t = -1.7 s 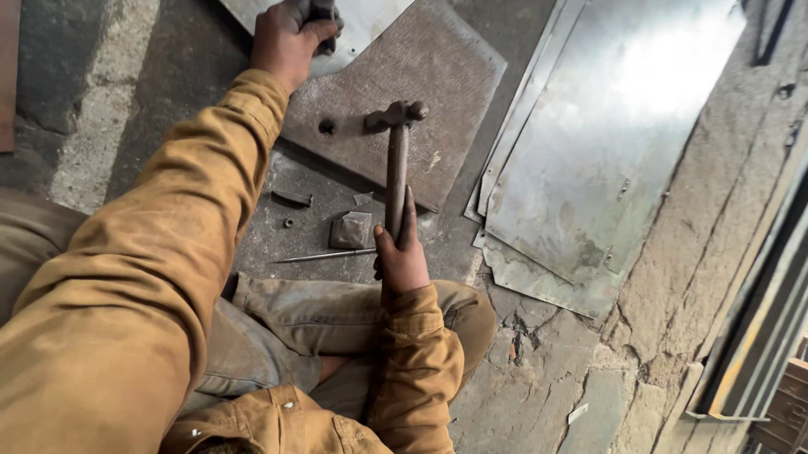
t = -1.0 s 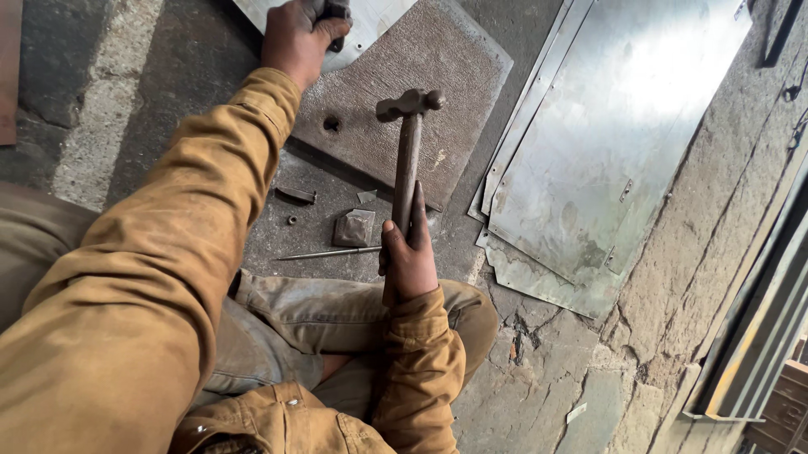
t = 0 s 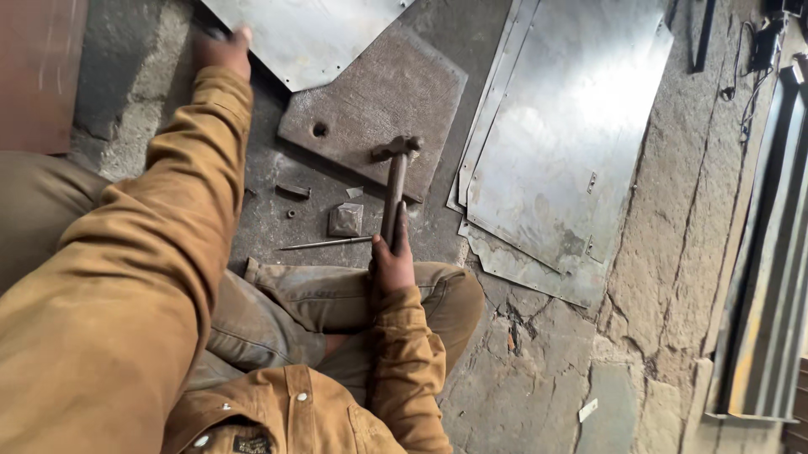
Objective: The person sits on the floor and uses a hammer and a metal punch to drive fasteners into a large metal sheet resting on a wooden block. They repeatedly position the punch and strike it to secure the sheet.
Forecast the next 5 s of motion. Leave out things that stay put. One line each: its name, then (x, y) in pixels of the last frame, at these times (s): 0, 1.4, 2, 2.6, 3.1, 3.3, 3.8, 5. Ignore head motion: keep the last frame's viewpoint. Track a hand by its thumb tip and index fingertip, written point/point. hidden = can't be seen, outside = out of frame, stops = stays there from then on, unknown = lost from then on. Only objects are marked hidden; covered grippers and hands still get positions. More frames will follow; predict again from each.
ball-peen hammer: (395, 195) (390, 182) (382, 145) (350, 110) (303, 290) (305, 299) (305, 299) (308, 276)
steel punch: (212, 34) (293, 67) (298, 71) (300, 71) (266, 146) stops
large metal sheet with edge holes: (309, 32) (317, 52) (317, 52) (317, 52) (317, 52) (320, 48) outside (298, 13)
left hand: (248, 27)/(219, 29) (302, 67)/(299, 63) (308, 72)/(304, 66) (313, 80)/(306, 67) (270, 110)/(245, 96) (244, 54)/(214, 41) outside/(231, 14) (239, 67)/(233, 94)
right hand: (374, 236)/(403, 202) (372, 232)/(401, 197) (366, 213)/(401, 166) (350, 180)/(372, 133) (309, 323)/(310, 290) (357, 292)/(361, 269) (381, 59)/(366, 74) (310, 296)/(318, 273)

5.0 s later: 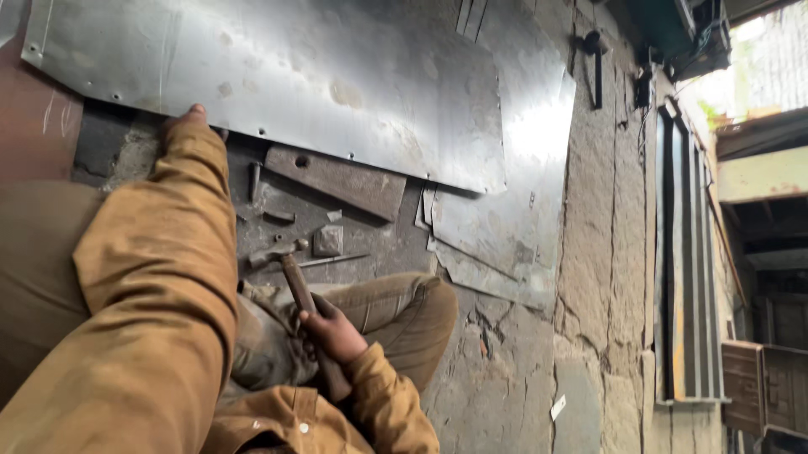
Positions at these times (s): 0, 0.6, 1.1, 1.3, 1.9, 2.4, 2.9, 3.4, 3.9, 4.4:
ball-peen hammer: (303, 298) (570, 199) (432, 141) (314, 164) (365, 219) (581, 219) (389, 153) (407, 225) (350, 221) (546, 225)
large metal sheet with edge holes: (284, 69) (304, 80) (290, 72) (302, 72) (315, 68) (326, 87) (323, 84) (295, 50) (297, 76) (310, 90)
left hand: (217, 117)/(208, 141) (245, 129)/(244, 140) (243, 124)/(247, 138) (243, 123)/(243, 136) (221, 96)/(200, 116) (246, 117)/(244, 126) (252, 119)/(242, 129) (229, 81)/(227, 83) (224, 113)/(210, 147) (246, 128)/(239, 133)
right hand: (304, 319)/(306, 300) (429, 171)/(464, 143) (358, 193)/(374, 180) (321, 210)/(342, 175) (353, 263)/(381, 229) (487, 203)/(479, 183) (343, 208)/(374, 181) (394, 254)/(414, 231) (343, 256)/(366, 228) (435, 183)/(441, 171)

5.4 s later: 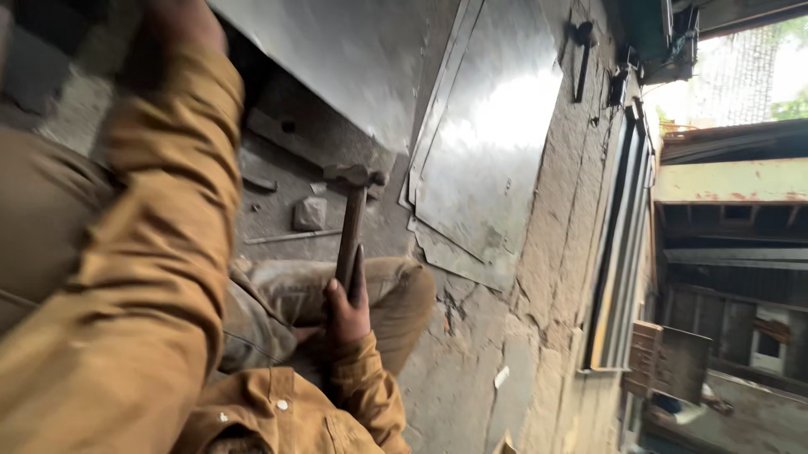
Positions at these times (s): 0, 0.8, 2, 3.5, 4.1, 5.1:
ball-peen hammer: (351, 237) (667, 255) (607, 182) (326, 153) (435, 173) (429, 160)
large metal sheet with edge holes: (341, 57) (328, 59) (298, 54) (315, 39) (334, 48) (334, 48)
left hand: (235, 57)/(223, 62) (268, 69)/(250, 69) (240, 61)/(198, 41) (274, 63)/(239, 57) (268, 147)/(238, 135) (304, 67)/(303, 61)
right hand: (333, 284)/(358, 252) (572, 226)/(558, 204) (504, 215)/(499, 207) (320, 207)/(340, 169) (384, 195)/(397, 192) (405, 183)/(402, 180)

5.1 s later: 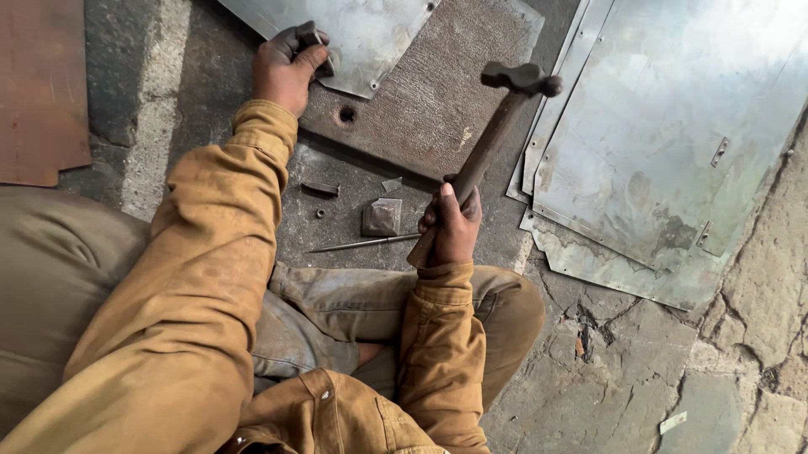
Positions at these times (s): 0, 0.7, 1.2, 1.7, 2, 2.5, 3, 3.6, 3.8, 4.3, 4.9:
ball-peen hammer: (486, 149) (454, 103) (428, 160) (432, 160) (432, 161) (443, 158) (441, 157) (389, 140) (361, 242) (346, 273) (346, 273)
steel punch: (316, 48) (314, 65) (210, 55) (195, 44) (269, 81) (278, 87) (285, 85) (264, 86) (275, 89) (287, 193) (287, 193)
large metal sheet with edge holes: (347, 28) (347, 28) (322, 16) (305, 38) (248, 96) (248, 96) (248, 96) (248, 96) (248, 96) outside outside
left hand: (325, 47)/(324, 40) (340, 67)/(334, 54) (268, 27)/(257, 39) (240, 31)/(223, 31) (306, 56)/(301, 44) (318, 61)/(315, 58) (333, 70)/(317, 61) (317, 73)/(305, 65) (309, 72)/(294, 75) (269, 21)/(271, 49) (250, 1)/(264, 18)
right hand: (450, 184)/(451, 177) (395, 200)/(447, 160) (402, 232)/(434, 190) (405, 229)/(438, 188) (402, 230)/(435, 186) (408, 225)/(439, 179) (405, 225)/(437, 178) (365, 244)/(388, 191) (345, 317)/(358, 269) (426, 253)/(428, 224) outside

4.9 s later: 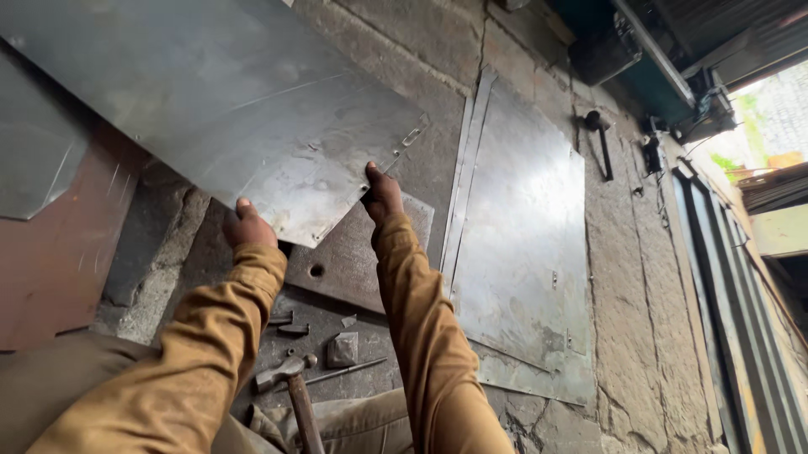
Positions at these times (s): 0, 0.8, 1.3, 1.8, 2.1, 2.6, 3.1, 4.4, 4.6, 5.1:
ball-peen hammer: (303, 410) (323, 382) (356, 322) (427, 304) (424, 254) (361, 299) (621, 305) (510, 230) (666, 366) (380, 260)
large metal sheet with edge holes: (240, 107) (293, 165) (294, 187) (293, 202) (305, 195) (286, 196) (289, 202) (282, 198) (297, 200) (288, 196)
left hand: (240, 200)/(244, 208) (217, 202)/(201, 228) (270, 224)/(265, 240) (273, 231)/(277, 246) (278, 235)/(276, 250) (202, 196)/(192, 209) (269, 240)/(261, 253) (223, 206)/(205, 215) (227, 212)/(206, 220) (221, 215)/(205, 221)
right hand: (371, 159)/(365, 164) (319, 441)/(339, 392) (323, 388)/(346, 343) (333, 310)/(347, 279) (353, 301)/(364, 287) (341, 357)/(364, 319) (447, 334)/(447, 313) (419, 299)/(447, 261) (472, 286)/(491, 275) (342, 308)/(364, 275)

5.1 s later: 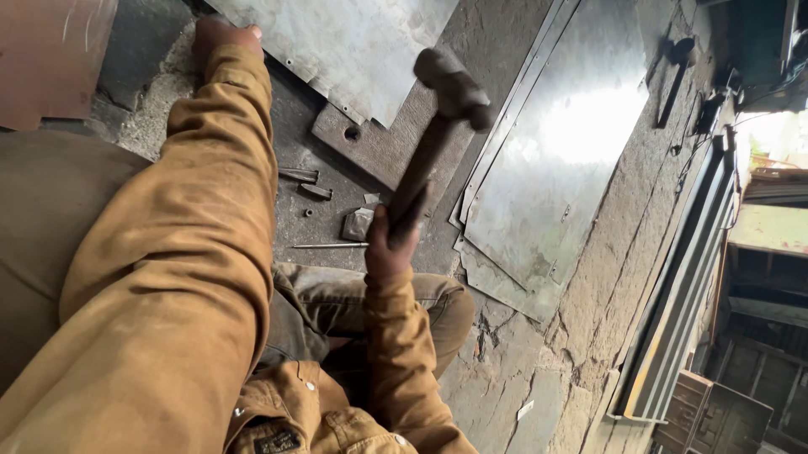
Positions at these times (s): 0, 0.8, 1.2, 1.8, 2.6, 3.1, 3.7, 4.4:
ball-peen hammer: (423, 161) (500, 319) (491, 299) (539, 262) (684, 321) (593, 228) (450, 198) (470, 227)
large metal sheet with edge holes: (353, 44) (370, 88) stops
small square metal block: (357, 224) (357, 224) (351, 235) (412, 147) (428, 154) (447, 150) (431, 149) (402, 147)
left hand: (254, 33)/(230, 32) (357, 191)/(343, 175) (334, 250)/(350, 211) (398, 167)/(392, 125) (415, 173)/(407, 140) (434, 164)/(433, 133) (420, 164)/(413, 132) (379, 159)/(382, 130)
right hand: (380, 211)/(419, 185) (457, 289)/(475, 288) (449, 280)/(466, 278) (482, 304)/(512, 279) (548, 290)/(554, 279) (497, 250)/(504, 248) (417, 223)/(457, 210) (433, 255)/(471, 235)

